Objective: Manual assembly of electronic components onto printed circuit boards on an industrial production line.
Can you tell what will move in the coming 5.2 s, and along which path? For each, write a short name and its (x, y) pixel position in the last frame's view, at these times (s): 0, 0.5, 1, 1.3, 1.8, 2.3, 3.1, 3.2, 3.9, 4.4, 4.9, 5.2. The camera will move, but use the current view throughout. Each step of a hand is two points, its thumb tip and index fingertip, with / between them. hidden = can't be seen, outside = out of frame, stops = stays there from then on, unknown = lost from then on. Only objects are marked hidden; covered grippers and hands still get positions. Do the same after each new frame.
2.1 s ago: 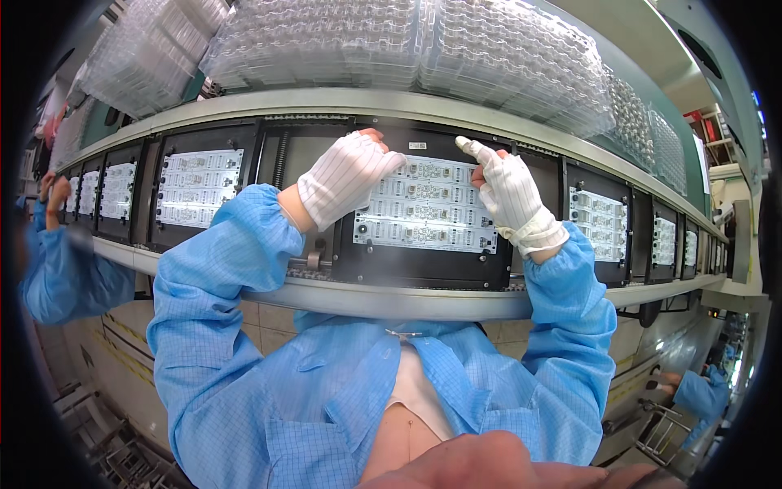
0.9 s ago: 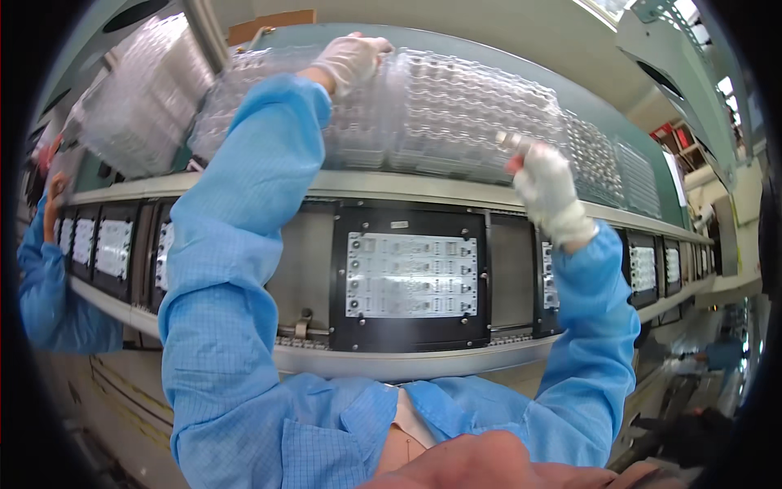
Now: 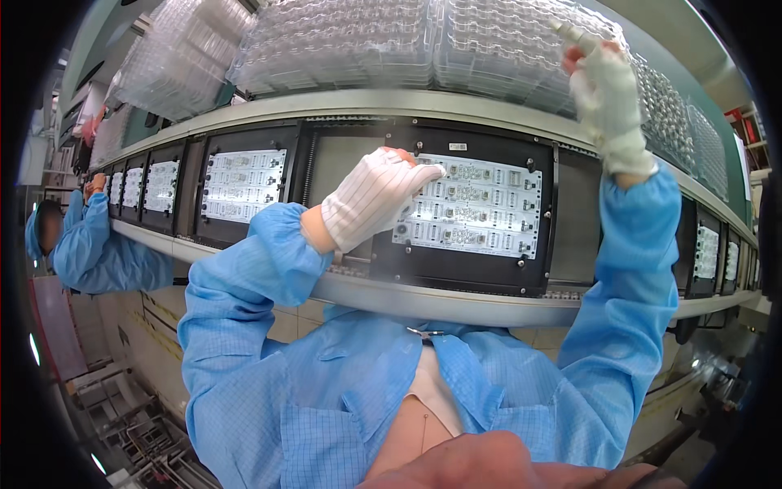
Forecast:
small silver connector: (569, 65) (509, 135) (497, 167) (504, 163) (511, 164) (474, 160) stops
small silver connector: (422, 167) (409, 160) (417, 157) (422, 155) (431, 152) (390, 146) stops
small silver connector: hidden hidden hidden hidden hidden hidden hidden hidden (537, 85) (488, 174) (478, 187) (466, 182)
small silver connector: hidden hidden hidden hidden hidden hidden (389, 6) (385, 48) (386, 170) (394, 175) hidden hidden
left hand: (419, 192)/(442, 176) (392, 177)/(413, 160) (406, 177)/(425, 167) (411, 172)/(428, 148) (402, 178)/(422, 158) (367, 2)/outside (377, 4)/outside (373, 44)/(400, 18) (383, 191)/(400, 176) (382, 187)/(404, 173) (397, 190)/(413, 180) (396, 192)/(408, 179)
right hand: (591, 61)/(577, 28) (521, 145)/(516, 107) (516, 180)/(497, 131) (521, 187)/(498, 146) (535, 191)/(506, 151) (572, 189)/(578, 155) (622, 57)/(620, 37) (622, 58)/(615, 36) (557, 92)/(540, 55) (508, 184)/(497, 136) (504, 207)/(476, 163) (503, 205)/(471, 161)

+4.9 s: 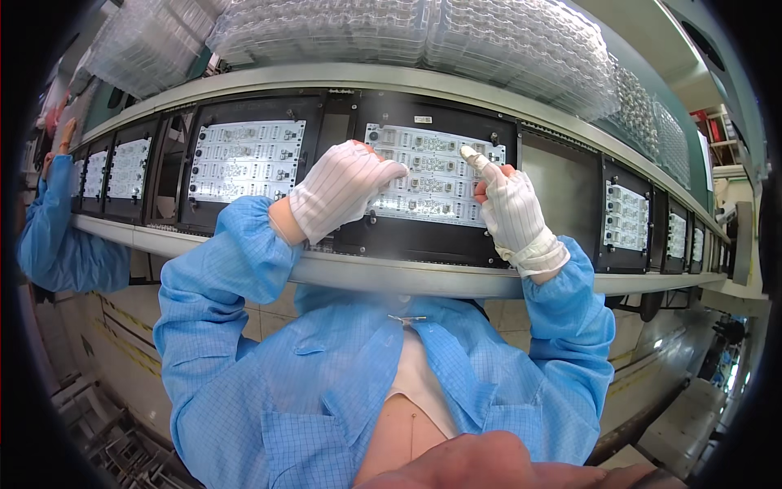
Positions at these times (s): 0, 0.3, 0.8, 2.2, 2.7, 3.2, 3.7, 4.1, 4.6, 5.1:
small silver connector: hidden hidden hidden hidden (468, 101) (474, 151) (472, 171) (468, 203) (469, 194) (470, 190)
small silver connector: hidden hidden hidden (373, 180) (376, 184) (383, 193) hidden hidden hidden (361, 176)
left hand: (382, 183)/(399, 171) (381, 184)/(395, 171) (369, 149)/(388, 138) (369, 188)/(392, 170) (355, 206)/(386, 187) (360, 203)/(387, 184) (362, 196)/(385, 185) (377, 195)/(382, 192) (365, 204)/(376, 191) (339, 221)/(356, 210)
right hand: (488, 196)/(464, 153) (488, 194)/(459, 151) (486, 198)/(452, 165) outside (483, 110)/(460, 69) (479, 164)/(483, 123) (478, 184)/(479, 143) (484, 216)/(471, 166) (480, 216)/(458, 176) (483, 211)/(459, 181)

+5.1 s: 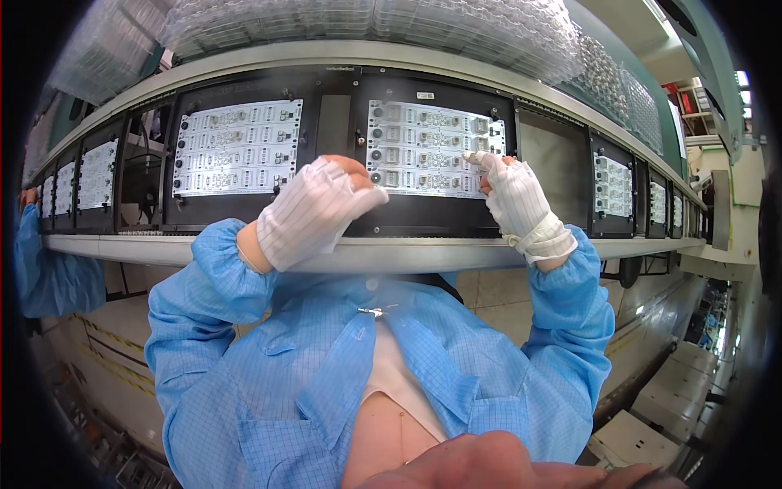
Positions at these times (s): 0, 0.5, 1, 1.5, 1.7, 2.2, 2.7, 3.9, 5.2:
small silver connector: (479, 166) hidden hidden hidden (541, 155) stops
left hand: (354, 204)/(374, 190) (349, 230)/(362, 221) (358, 228)/(368, 217) (349, 223)/(346, 220) (333, 210)/(340, 204) (395, 115)/(410, 95) (410, 133)/(431, 119) (432, 170)/(453, 153) (396, 127)/(432, 120)
right hand: (492, 186)/(470, 157) (502, 190)/(470, 161) (495, 191)/(470, 167) (493, 177)/(479, 152) (510, 147)/(498, 125) (474, 119)/(453, 95) (484, 134)/(468, 114) (502, 185)/(491, 163) (504, 126)/(483, 88)

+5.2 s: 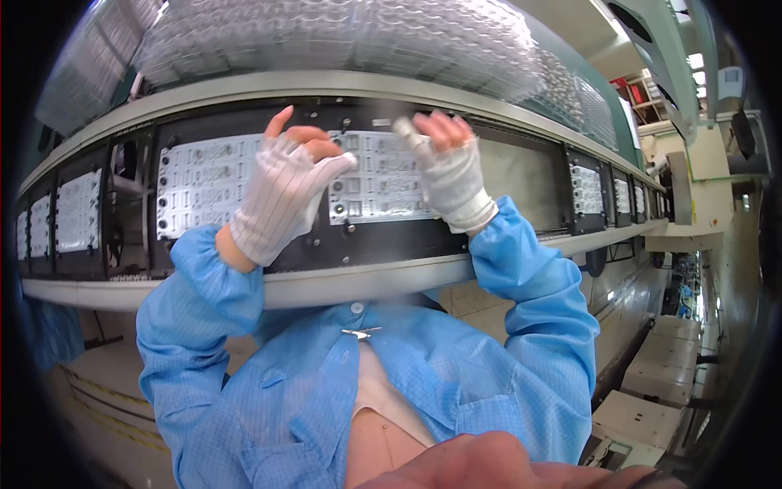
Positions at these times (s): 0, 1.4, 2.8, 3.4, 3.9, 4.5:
left hand: (315, 172)/(347, 160) (302, 132)/(335, 115) (339, 162)/(341, 154) (363, 214)/(363, 200) (350, 221)/(354, 198) (412, 210)/(412, 196)
right hand: (430, 151)/(401, 118) (380, 76)/(345, 46) (414, 199)/(377, 166) (502, 165)/(509, 132) (492, 157)/(495, 125) (529, 164)/(525, 129)

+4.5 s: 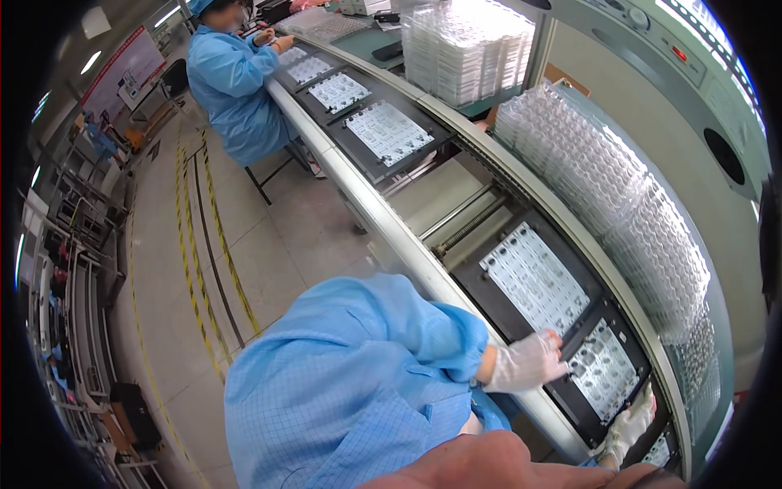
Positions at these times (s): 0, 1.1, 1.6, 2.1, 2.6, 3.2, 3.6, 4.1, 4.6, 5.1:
small silver connector: hidden hidden hidden (663, 246) (614, 380) (623, 324) (613, 316) (611, 321) (599, 334) (601, 339)
small silver connector: hidden hidden hidden hidden (570, 153) (555, 286) (550, 279) (550, 284) (568, 297) (568, 297)
left hand: (544, 369)/(554, 360) (509, 288)/(532, 275) (509, 291)/(532, 287) (555, 115)/(565, 115) (566, 147)/(592, 144) (531, 275)/(551, 281) (521, 266)/(547, 269) (526, 278)/(548, 281) (516, 273)/(543, 276) (480, 327)/(498, 335)
right hand: (629, 411)/(651, 383) (633, 304)/(638, 277) (663, 234)/(667, 211) (666, 248)/(674, 221) (610, 373)/(633, 342) (588, 314)/(612, 293) (579, 308)/(603, 287) (588, 326)/(610, 299) (587, 351)/(595, 314) (589, 360)/(589, 325)

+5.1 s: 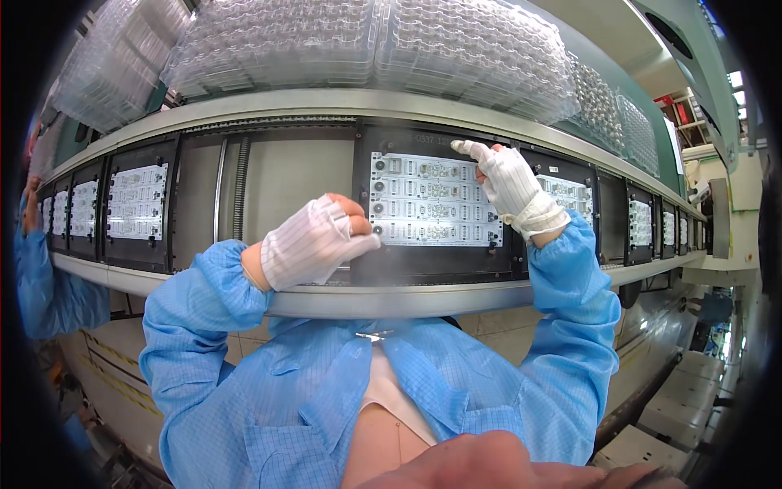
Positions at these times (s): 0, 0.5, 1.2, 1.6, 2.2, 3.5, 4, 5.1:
small silver connector: (475, 170) (470, 173) (461, 179) (461, 179) (461, 179) (461, 179) (461, 179) hidden
small silver connector: hidden hidden hidden (455, 6) (474, 136) (435, 151) (448, 182) (458, 183)
small silver connector: hidden hidden hidden hidden (315, 108) (331, 187) (349, 177) (371, 181)
left hand: (353, 247)/(375, 238) (358, 258)/(368, 252) (286, 175)/(299, 170) (241, 0)/outside (302, 102)/(335, 78) (326, 194)/(346, 178) (338, 175)/(356, 156) (340, 177)/(360, 162)
right hand: (489, 174)/(458, 146) (482, 185)/(464, 161) outside (462, 7)/outside (480, 148)/(479, 111) (438, 163)/(441, 127) (465, 190)/(446, 146) (475, 193)/(453, 163)

